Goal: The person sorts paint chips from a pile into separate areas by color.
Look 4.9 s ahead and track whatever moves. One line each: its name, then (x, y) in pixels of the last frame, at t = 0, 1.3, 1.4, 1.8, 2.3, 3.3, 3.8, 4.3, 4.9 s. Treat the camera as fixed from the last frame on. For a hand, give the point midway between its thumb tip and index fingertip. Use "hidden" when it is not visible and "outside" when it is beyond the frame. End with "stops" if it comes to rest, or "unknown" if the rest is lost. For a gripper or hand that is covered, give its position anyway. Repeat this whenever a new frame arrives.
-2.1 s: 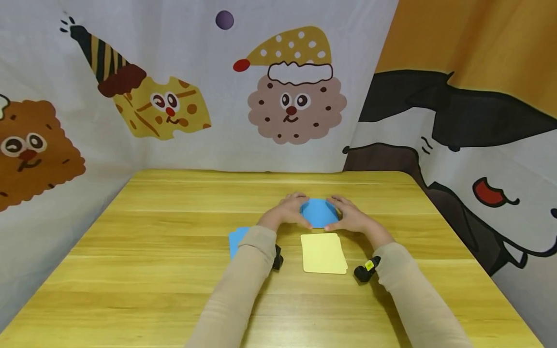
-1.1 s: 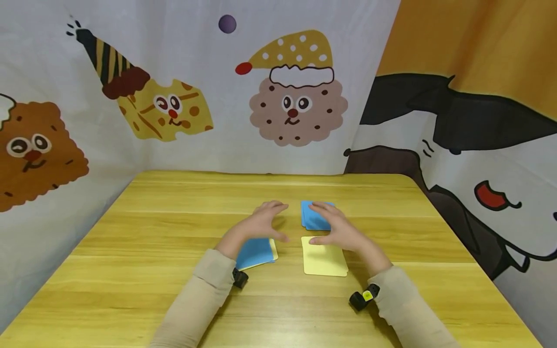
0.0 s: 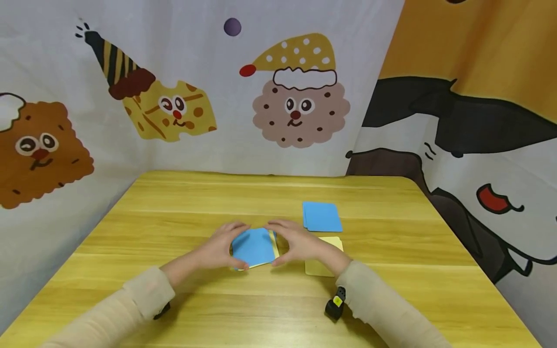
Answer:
blue paint chip: (253, 247) (252, 247) (253, 246) (263, 240) (283, 234) (319, 212) (321, 214) stops
left hand: (251, 247) (245, 251) (245, 249) (255, 243) (275, 236) (313, 213) (316, 215) stops
right hand: (268, 246) (263, 247) (263, 246) (274, 241) (295, 237) (330, 214) unknown

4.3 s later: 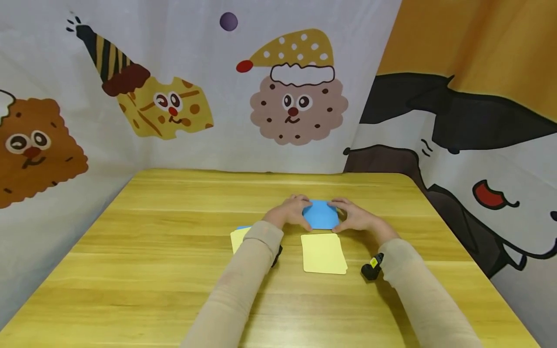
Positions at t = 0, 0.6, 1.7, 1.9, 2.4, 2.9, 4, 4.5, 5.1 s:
yellow paint chip: (238, 239) (238, 239) (238, 239) (238, 239) (238, 239) (238, 239) (252, 244) (256, 241) (278, 240)
left hand: (315, 216) (314, 215) (291, 222) (286, 227) (263, 238) (245, 243) (241, 246) (246, 245) (267, 244)
right hand: (331, 217) (332, 216) (315, 223) (308, 226) (283, 237) (265, 243) (260, 245) (266, 244) (288, 245)

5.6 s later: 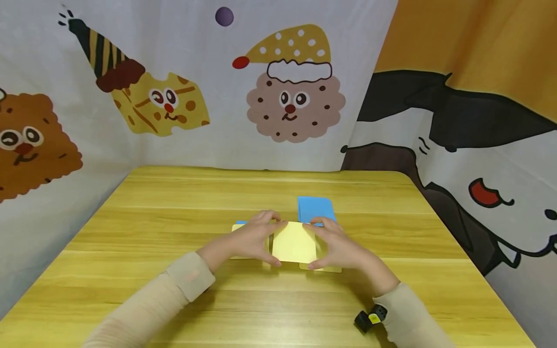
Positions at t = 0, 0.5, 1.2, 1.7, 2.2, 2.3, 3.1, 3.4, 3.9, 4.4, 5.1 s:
yellow paint chip: (294, 242) (316, 248) (320, 252) stops
yellow paint chip: (239, 230) (239, 230) (239, 230) (239, 230) (239, 230) (239, 230) (239, 230) (245, 244) (246, 242) (247, 243) (259, 239)
left hand: (286, 243) (309, 248) (313, 254) (312, 251) (295, 240) (290, 240) (247, 240) (243, 242) (240, 243) (240, 244) (253, 239)
right hand: (307, 247) (329, 251) (333, 254) (333, 254) (320, 248) (314, 247) (269, 242) (260, 242) (259, 242) (259, 243) (273, 241)

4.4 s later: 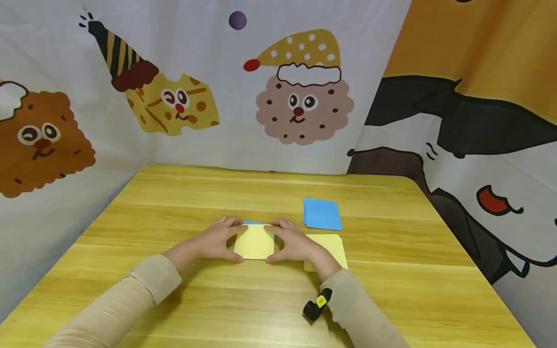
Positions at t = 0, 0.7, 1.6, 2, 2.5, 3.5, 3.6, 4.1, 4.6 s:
yellow paint chip: (255, 242) (267, 238) (308, 243) (318, 245) (324, 250) stops
left hand: (247, 244) (259, 239) (300, 243) (311, 246) (317, 252) (317, 254) (317, 252) (299, 241) (271, 241)
right hand: (265, 243) (279, 242) (320, 248) (330, 250) (336, 255) (337, 256) (337, 255) (326, 247) (295, 247)

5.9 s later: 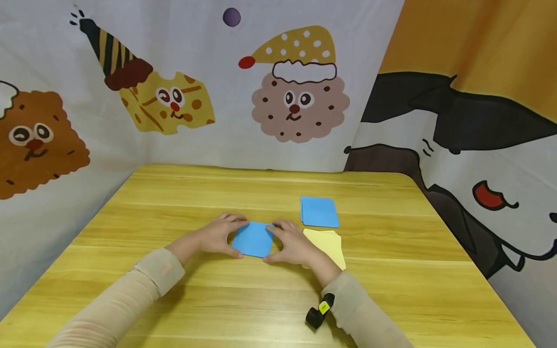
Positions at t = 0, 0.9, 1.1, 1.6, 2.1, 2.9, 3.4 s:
blue paint chip: (253, 240) (263, 234) (273, 229) (295, 217) (316, 208) (320, 208) (321, 211)
left hand: (248, 239) (259, 233) (268, 229) (291, 218) (308, 208) (315, 208) (315, 212)
right hand: (265, 244) (277, 236) (286, 232) (308, 221) (325, 211) (331, 210) (331, 214)

